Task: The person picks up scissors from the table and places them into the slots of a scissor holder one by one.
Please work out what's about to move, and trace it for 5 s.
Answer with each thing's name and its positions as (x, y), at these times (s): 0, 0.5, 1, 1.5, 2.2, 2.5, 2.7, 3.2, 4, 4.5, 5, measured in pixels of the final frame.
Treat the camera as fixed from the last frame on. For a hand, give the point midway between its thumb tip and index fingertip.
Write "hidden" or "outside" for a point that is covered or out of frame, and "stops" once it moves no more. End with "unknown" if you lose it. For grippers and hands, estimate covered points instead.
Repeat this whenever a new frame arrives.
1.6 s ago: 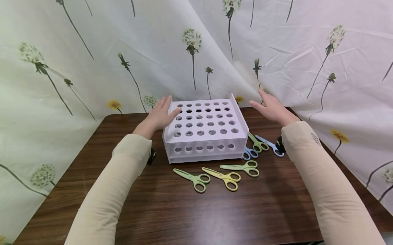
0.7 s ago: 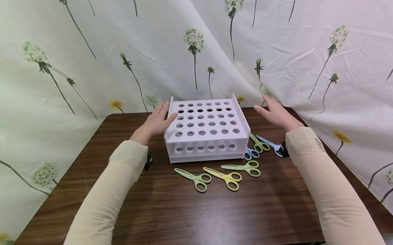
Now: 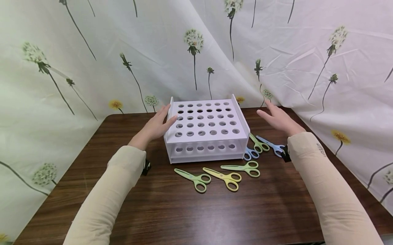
left hand: (165, 111) (165, 113) (164, 114) (163, 115) (164, 121) stops

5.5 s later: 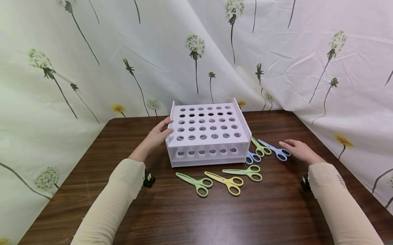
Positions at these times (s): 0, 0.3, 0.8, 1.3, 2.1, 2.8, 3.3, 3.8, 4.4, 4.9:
light blue scissors: (274, 149) (274, 149) (274, 149) (273, 149) (274, 149) (273, 149) (274, 149) (274, 148) (275, 145) (276, 140)
right hand: (274, 142) (275, 143) (274, 145) (275, 151) (274, 154) (275, 152) (274, 152) (274, 150) (275, 147) (276, 142)

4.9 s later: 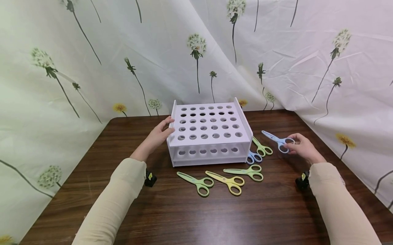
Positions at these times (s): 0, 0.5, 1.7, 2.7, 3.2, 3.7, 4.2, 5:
light blue scissors: (278, 140) (277, 135) (275, 121) (275, 114) (273, 112) (272, 110) (270, 109) (265, 109)
right hand: (278, 142) (278, 137) (276, 122) (278, 114) (277, 112) (276, 109) (274, 105) (269, 102)

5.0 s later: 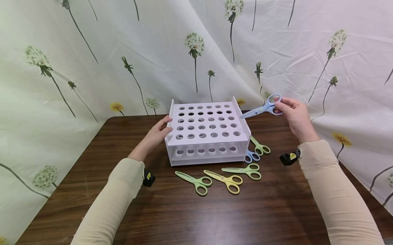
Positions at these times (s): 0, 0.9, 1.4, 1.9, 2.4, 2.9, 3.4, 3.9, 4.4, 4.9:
light blue scissors: (263, 109) (258, 111) (254, 112) (251, 113) (250, 115) (249, 117) (248, 118) (246, 120) (244, 121) (243, 123)
right hand: (267, 101) (259, 100) (254, 101) (250, 102) (248, 102) (246, 104) (244, 106) (242, 107) (239, 110) (237, 113)

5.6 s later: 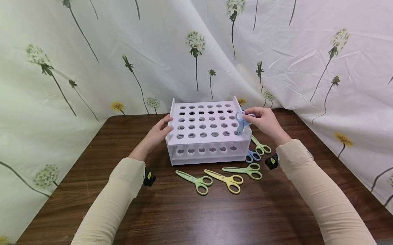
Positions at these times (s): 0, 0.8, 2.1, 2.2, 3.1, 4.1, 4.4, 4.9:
right hand: (236, 116) (233, 119) (231, 123) (231, 123) (233, 120) (243, 115) (246, 116) (250, 118)

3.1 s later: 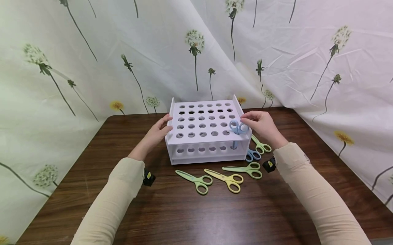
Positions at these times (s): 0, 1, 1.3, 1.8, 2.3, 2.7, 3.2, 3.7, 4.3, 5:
right hand: (233, 119) (242, 115) (246, 116) (250, 118) (254, 120) (257, 123) (259, 126) (260, 129) (260, 134) (260, 139)

